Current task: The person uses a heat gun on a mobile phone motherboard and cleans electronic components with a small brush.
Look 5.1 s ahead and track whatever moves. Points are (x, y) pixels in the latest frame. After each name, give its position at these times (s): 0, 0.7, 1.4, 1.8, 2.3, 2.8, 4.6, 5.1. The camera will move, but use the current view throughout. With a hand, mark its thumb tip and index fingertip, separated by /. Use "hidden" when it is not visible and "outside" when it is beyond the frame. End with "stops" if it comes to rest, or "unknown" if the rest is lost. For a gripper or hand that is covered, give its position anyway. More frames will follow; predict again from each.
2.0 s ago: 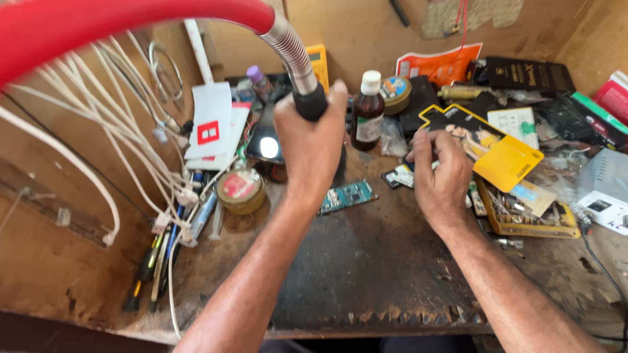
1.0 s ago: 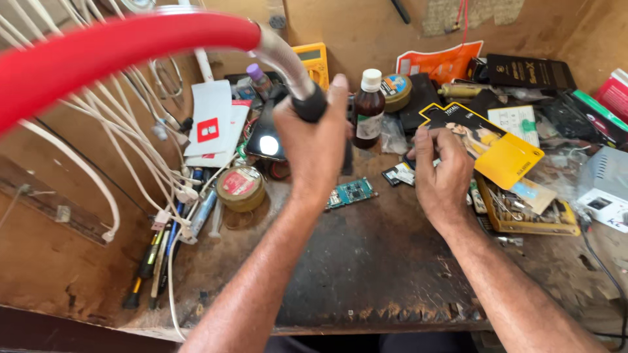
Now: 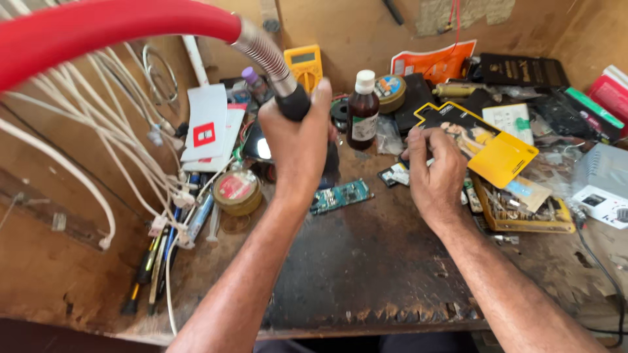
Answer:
black heat gun with red hose: (295, 108) (302, 127) (331, 193) (374, 185) (290, 195) hidden outside hidden
left hand: (331, 84)/(335, 113) (331, 92)/(325, 126) (357, 166)/(342, 153) (382, 263)/(335, 208) outside/(264, 312) unknown
right hand: (415, 132)/(416, 145) (413, 133)/(414, 148) (382, 193)/(348, 198) (377, 200)/(351, 210) (267, 284)/(255, 268) unknown

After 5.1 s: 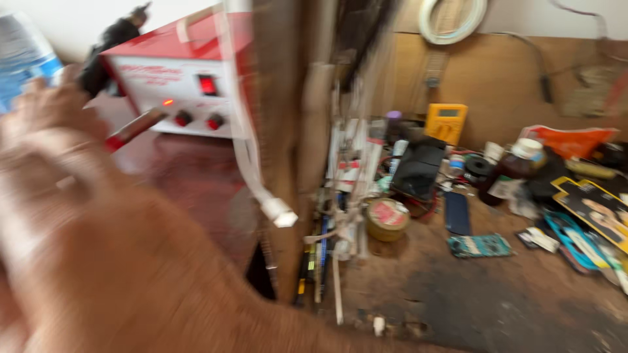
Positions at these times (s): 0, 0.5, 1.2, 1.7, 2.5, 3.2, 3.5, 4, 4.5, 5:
green and white toothbrush: outside outside outside outside outside outside outside outside (551, 227) (572, 204)
right hand: (40, 228)/(73, 158) (344, 224)/(338, 155) outside outside (625, 303)/outside outside outside (552, 280)/(559, 266) (510, 292)/(502, 263) (514, 273)/(509, 245)

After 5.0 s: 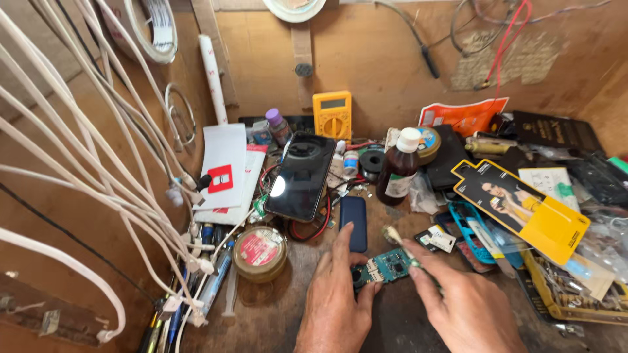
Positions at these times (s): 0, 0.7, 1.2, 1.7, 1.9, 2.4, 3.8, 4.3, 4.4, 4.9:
green and white toothbrush: (413, 262) (408, 231) (389, 228) (388, 228) (390, 228) (389, 229) (390, 227) (390, 229) (391, 226) (404, 207)
left hand: (373, 286)/(346, 223) (374, 286)/(351, 229) (373, 286)/(351, 229) (374, 285)/(352, 232) stops
right hand: (416, 278)/(409, 245) (407, 241)/(417, 225) (392, 248)/(398, 238) (387, 246)/(399, 240) (386, 246)/(397, 239) (386, 247)/(396, 240) (383, 249)/(393, 235) (386, 247)/(398, 242) (387, 246)/(399, 242) (397, 215)/(410, 230)

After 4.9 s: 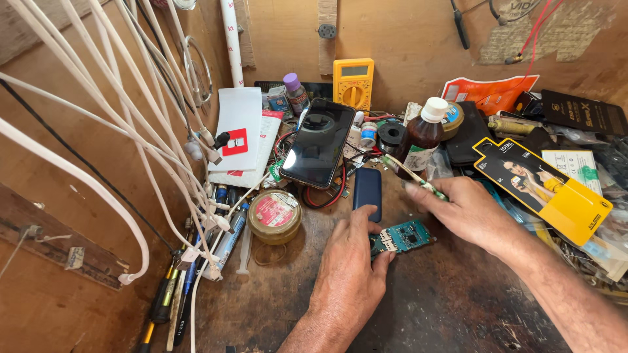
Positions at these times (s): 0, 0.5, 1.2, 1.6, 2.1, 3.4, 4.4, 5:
green and white toothbrush: (422, 182) (418, 228) (406, 238) (429, 251) (426, 251) (464, 246) (441, 233) (454, 242)
right hand: (414, 192)/(424, 208) (422, 256)/(417, 228) (416, 251)/(408, 228) (440, 257)/(432, 231) (432, 271)/(422, 243) (458, 255)/(454, 234) (444, 236)/(438, 222) (450, 253)/(449, 237)

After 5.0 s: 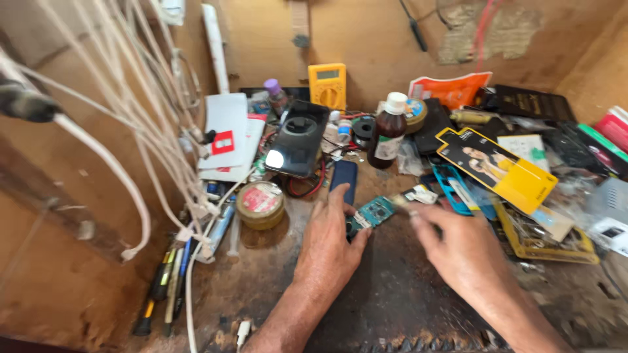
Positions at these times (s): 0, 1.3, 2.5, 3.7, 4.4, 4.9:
green and white toothbrush: (414, 210) (380, 224) (400, 224) (411, 217) (408, 219) (402, 220)
left hand: (364, 231)/(342, 183) (363, 235)/(332, 175) (365, 234)/(333, 177) (371, 222)/(353, 179) stops
right hand: (410, 219)/(410, 207) (386, 226)/(380, 214) (400, 226)/(396, 212) stops

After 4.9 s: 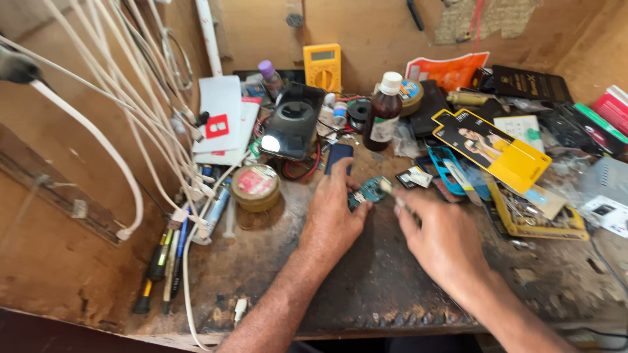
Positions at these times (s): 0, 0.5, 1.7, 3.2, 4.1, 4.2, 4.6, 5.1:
green and white toothbrush: (400, 201) (401, 200) (414, 193) (392, 171) (395, 197) (385, 202) (377, 198) (378, 209)
left hand: (368, 204)/(349, 161) (369, 204)/(350, 161) (367, 203)/(347, 157) (365, 201)/(343, 155) (359, 209)/(335, 161) (358, 207)/(333, 159) stops
right hand: (400, 209)/(398, 194) (399, 210)/(396, 192) (408, 203)/(410, 189) (382, 180)/(381, 165) (389, 207)/(387, 190) (385, 210)/(382, 192) (377, 205)/(372, 187) (379, 217)/(373, 201)

